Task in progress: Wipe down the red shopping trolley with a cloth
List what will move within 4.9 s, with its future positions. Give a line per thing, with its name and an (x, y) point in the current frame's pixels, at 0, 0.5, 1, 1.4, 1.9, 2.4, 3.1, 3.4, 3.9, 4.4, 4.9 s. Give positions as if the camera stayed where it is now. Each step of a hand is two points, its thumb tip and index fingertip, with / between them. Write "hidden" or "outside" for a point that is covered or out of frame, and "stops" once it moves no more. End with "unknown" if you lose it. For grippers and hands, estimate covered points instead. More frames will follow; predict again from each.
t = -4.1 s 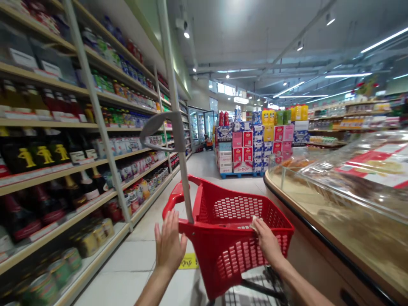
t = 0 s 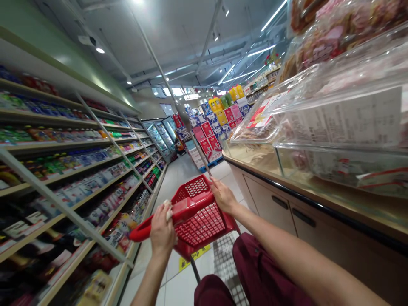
red shopping trolley: (194, 217) (194, 215) (196, 214) (198, 216) (203, 210) (204, 209) (203, 209) (204, 207) (205, 206) (201, 215) (190, 222)
cream patterned cloth: (168, 210) (197, 194) (198, 194) (193, 200) (187, 205) (185, 203) (209, 191) (192, 200) (205, 188) (198, 198) (189, 206)
left hand: (179, 213)/(180, 201) (198, 207)/(200, 196) (197, 212)/(201, 199) (193, 212)/(196, 200) (191, 212)/(194, 199) (194, 208)/(195, 195) (206, 200)/(209, 188) (189, 198)/(189, 189) (182, 204)/(185, 210) (189, 213)/(183, 213) (185, 218)/(178, 217)
right hand: (212, 187)/(210, 179) (207, 189)/(206, 179) (212, 188)/(208, 179) (218, 185)/(213, 177) (222, 184)/(216, 175) (223, 184)/(217, 177) (225, 183)/(218, 177) (220, 181)/(216, 174) (203, 198)/(197, 197) (197, 198)/(190, 195) (195, 214)/(186, 210)

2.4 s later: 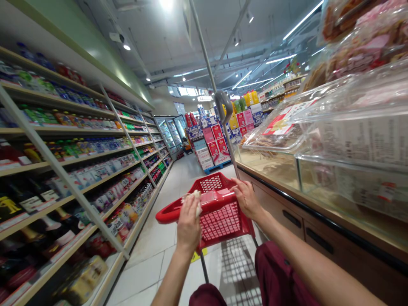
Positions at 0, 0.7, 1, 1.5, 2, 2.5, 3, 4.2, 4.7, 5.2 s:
red shopping trolley: (214, 211) (213, 211) (214, 209) (214, 209) (209, 218) (196, 224) (194, 228) (192, 228) (193, 228) (183, 229)
cream patterned cloth: (194, 201) (220, 193) (201, 200) (216, 190) (208, 199) (199, 206) (204, 198) (223, 192) (208, 196) (202, 221)
left hand: (202, 208)/(205, 195) (215, 202)/(220, 190) (198, 198)/(199, 188) (190, 202)/(192, 209) (197, 213)/(190, 212) (192, 218)/(184, 215) (192, 219)/(183, 216) (189, 221)/(182, 216) (190, 220)/(182, 214) (198, 213)/(198, 204)
right hand: (236, 189)/(230, 179) (238, 188)/(231, 180) (233, 184)/(229, 177) (213, 200)/(206, 198) (207, 199)/(200, 195) (204, 215)/(195, 209) (215, 207)/(203, 203) (226, 195)/(219, 190) (217, 202)/(209, 197) (206, 208)/(201, 197)

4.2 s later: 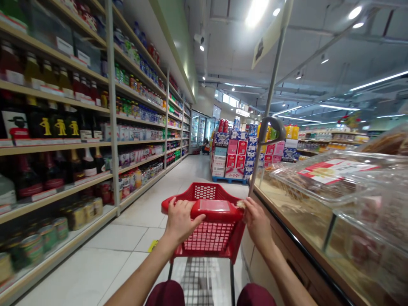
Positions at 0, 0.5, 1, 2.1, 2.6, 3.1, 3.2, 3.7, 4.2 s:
red shopping trolley: (205, 221) (207, 222) (204, 217) (204, 217) (204, 217) (199, 214) (199, 214) (199, 216) (202, 217)
cream patterned cloth: (242, 206) (227, 201) (218, 220) (221, 242) (213, 223) (231, 186) (213, 199) (245, 206) (251, 201)
left hand: (204, 214)/(197, 206) (205, 214)/(197, 205) (218, 211)/(219, 203) (218, 238)/(214, 234) (208, 209)/(211, 210) (200, 199)/(201, 195) (198, 201)/(200, 196) (198, 205)/(201, 200) (196, 208)/(200, 203)
right hand: (244, 210)/(238, 202) (234, 211)/(227, 203) (228, 211)/(225, 199) (259, 213)/(257, 200) (230, 237)/(221, 221) (228, 202)/(227, 187) (212, 204)/(210, 192) (223, 205)/(220, 196) (239, 203)/(233, 195)

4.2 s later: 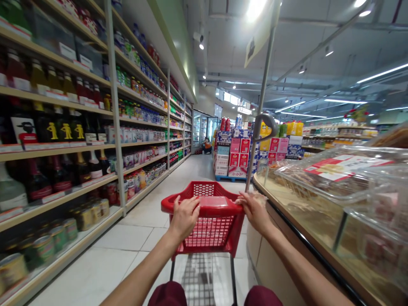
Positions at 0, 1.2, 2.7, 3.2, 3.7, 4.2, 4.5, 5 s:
red shopping trolley: (207, 217) (207, 219) (211, 221) (206, 222) (205, 227) (200, 228) (201, 229) (206, 228)
cream patterned cloth: (256, 200) (225, 204) (233, 198) (246, 204) (268, 211) (258, 211) (226, 221) (228, 222)
left hand: (200, 208)/(205, 202) (202, 211)/(206, 204) (216, 222)/(208, 219) (229, 226)/(220, 216) (210, 230)/(208, 220) (199, 241)/(201, 223) (206, 245)/(207, 224) unknown
right hand: (244, 201)/(237, 194) (219, 210)/(217, 200) (235, 204)/(228, 197) (249, 210)/(239, 205) (260, 218)/(254, 210) (247, 217)/(244, 208) (225, 227)/(221, 216) (222, 228)/(219, 220)

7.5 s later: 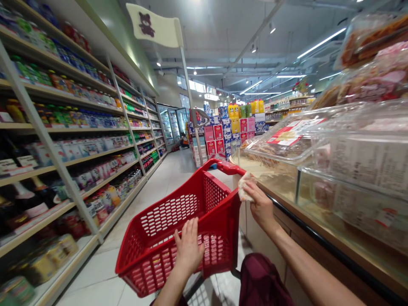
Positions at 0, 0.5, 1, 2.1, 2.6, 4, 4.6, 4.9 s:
cream patterned cloth: (245, 187) (244, 182) (237, 191) (210, 217) (183, 233) (170, 239) (141, 253) (178, 234)
left hand: (197, 243)/(196, 220) (196, 244)/(196, 220) (196, 246)/(196, 220) (214, 217)/(213, 206) (185, 235)/(190, 226) (157, 255)/(165, 235) (137, 266)/(146, 244) (168, 250)/(176, 231)
right hand: (252, 205)/(241, 196) (248, 191)/(239, 184) (233, 199)/(225, 195) (222, 206)/(216, 200) (221, 207)/(217, 204) (221, 210)/(217, 207) stops

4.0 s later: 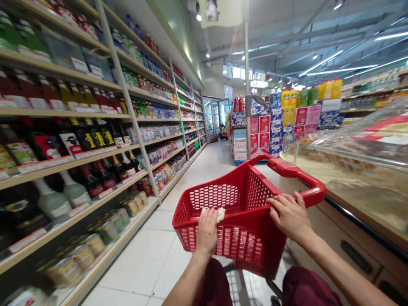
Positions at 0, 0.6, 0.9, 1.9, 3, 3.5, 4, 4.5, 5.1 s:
cream patterned cloth: (215, 216) (193, 218) (224, 214) (223, 211) (220, 212) (257, 204) (272, 201) (239, 210) (201, 245)
left hand: (205, 224)/(211, 211) (190, 227)/(197, 213) (214, 223)/(222, 211) (214, 220)/(220, 207) (210, 223)/(220, 210) (249, 218)/(257, 203) (263, 212)/(271, 198) (227, 222)/(238, 208) (196, 249)/(208, 238)
right hand: (272, 205)/(266, 201) (271, 206)/(265, 201) (271, 206)/(265, 201) (269, 203)/(263, 198) (271, 203)/(266, 198) (273, 202)/(267, 192) (286, 195)/(279, 186) (257, 208)/(254, 205) (260, 202)/(259, 203)

